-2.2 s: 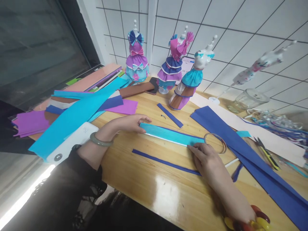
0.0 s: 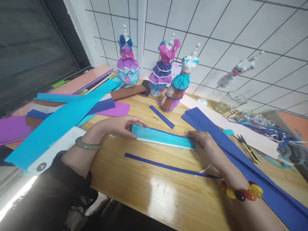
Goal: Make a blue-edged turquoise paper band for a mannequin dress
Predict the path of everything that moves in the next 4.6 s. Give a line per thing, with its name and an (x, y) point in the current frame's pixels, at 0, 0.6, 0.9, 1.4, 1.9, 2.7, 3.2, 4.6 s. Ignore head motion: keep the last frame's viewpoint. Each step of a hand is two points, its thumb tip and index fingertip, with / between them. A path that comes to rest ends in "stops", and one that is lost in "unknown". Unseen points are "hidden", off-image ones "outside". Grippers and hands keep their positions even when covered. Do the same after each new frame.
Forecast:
turquoise paper band with blue edge: (164, 137) (166, 138) (168, 139) (171, 141) (178, 137) (173, 138) (179, 136) (176, 136)
long narrow blue paper strip: (179, 169) (179, 169) (179, 169) (179, 169) (179, 169) (179, 169) (179, 169) (175, 162)
thin tape roll: (201, 141) (201, 141) (201, 141) (201, 141) (207, 143) (215, 144) (225, 140) (217, 141)
long white tape backing strip: (164, 144) (166, 146) (168, 148) (172, 149) (177, 143) (172, 143) (179, 140) (176, 142)
left hand: (137, 139)/(145, 127) (138, 144)/(148, 129) (138, 147)/(150, 131) (142, 147)/(154, 131) (148, 136)/(152, 124) (143, 130)/(148, 120) (150, 134)/(153, 124) (161, 151)/(155, 158)
right hand: (197, 140)/(188, 134) (196, 146)/(189, 144) (193, 151)/(188, 146) (199, 155)/(196, 153) (205, 149)/(201, 141) (212, 153)/(207, 138) (221, 149)/(216, 135) (182, 166)/(178, 164)

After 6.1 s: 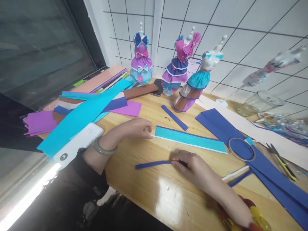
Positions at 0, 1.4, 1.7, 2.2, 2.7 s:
turquoise paper band with blue edge: (191, 139) (196, 141) stops
long narrow blue paper strip: (185, 165) (186, 177) stops
long white tape backing strip: (190, 145) (185, 136) (186, 136) (185, 139) (185, 141)
left hand: (152, 139)/(150, 136) (166, 136)/(163, 134) (165, 135)/(163, 135) (164, 133)/(165, 134) (157, 129)/(156, 133)
right hand: (174, 161)/(173, 167) (168, 130)/(169, 128) (167, 130)/(168, 129) stops

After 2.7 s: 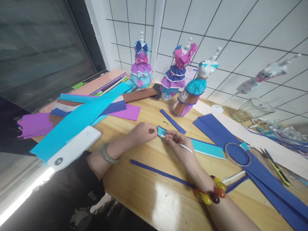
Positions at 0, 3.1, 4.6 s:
turquoise paper band with blue edge: (194, 146) (182, 139) (183, 141)
long narrow blue paper strip: (183, 182) (183, 182) (207, 173)
long white tape backing strip: (183, 146) (243, 165) (243, 165)
left hand: (156, 133)/(155, 138) (147, 133)/(145, 135) (153, 139)/(149, 144)
right hand: (165, 137)/(165, 133) (242, 208)/(233, 193) (167, 154)/(166, 156)

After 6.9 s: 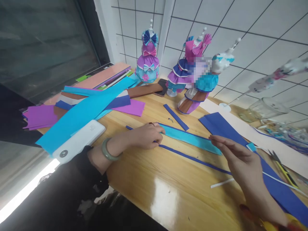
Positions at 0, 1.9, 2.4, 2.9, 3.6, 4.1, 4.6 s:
long narrow blue paper strip: (195, 159) (195, 159) (195, 159) (195, 159) (195, 159) (195, 159) (174, 155)
left hand: (158, 143)/(156, 145) (150, 135)/(150, 139) (148, 138)/(149, 143) (147, 141)/(149, 146) (146, 142)/(151, 143) unknown
right hand: (218, 144)/(213, 141) (227, 161)/(221, 151) (223, 161)/(220, 153) (223, 161)/(220, 153) (226, 161)/(222, 153) (194, 158)/(187, 149) (166, 152)/(160, 152)

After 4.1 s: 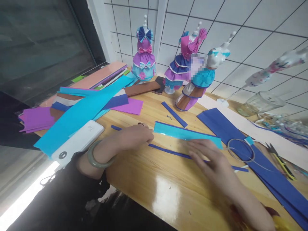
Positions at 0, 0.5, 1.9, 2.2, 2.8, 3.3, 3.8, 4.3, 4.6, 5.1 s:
long narrow blue paper strip: (179, 154) (172, 151) (212, 184) (215, 177) (214, 172) (188, 145) (192, 146) (199, 143) stops
right hand: (193, 153)/(186, 145) (165, 149)/(159, 150) (196, 168)/(189, 151) (180, 148)/(183, 158) (185, 145)/(188, 156) (192, 147)/(195, 157) (197, 148)/(197, 157) (202, 144)/(205, 154) stops

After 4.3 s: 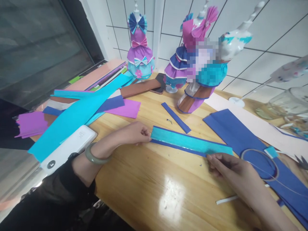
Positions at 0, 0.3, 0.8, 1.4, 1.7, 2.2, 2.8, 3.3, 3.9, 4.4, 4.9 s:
left hand: (149, 140)/(145, 143) (149, 140)/(145, 143) (149, 139)/(146, 143) (150, 139)/(146, 141) (150, 139)/(146, 141) (150, 139)/(148, 141) (151, 139)/(148, 141) (151, 139)/(148, 141) (152, 139)/(148, 140) (152, 139)/(148, 140) (151, 138)/(147, 136)
right hand: (208, 156)/(211, 167) (208, 158)/(210, 167) (210, 157)/(210, 166) (210, 158)/(212, 167) (211, 158)/(211, 166) (211, 158)/(212, 167) (212, 157)/(216, 169) stops

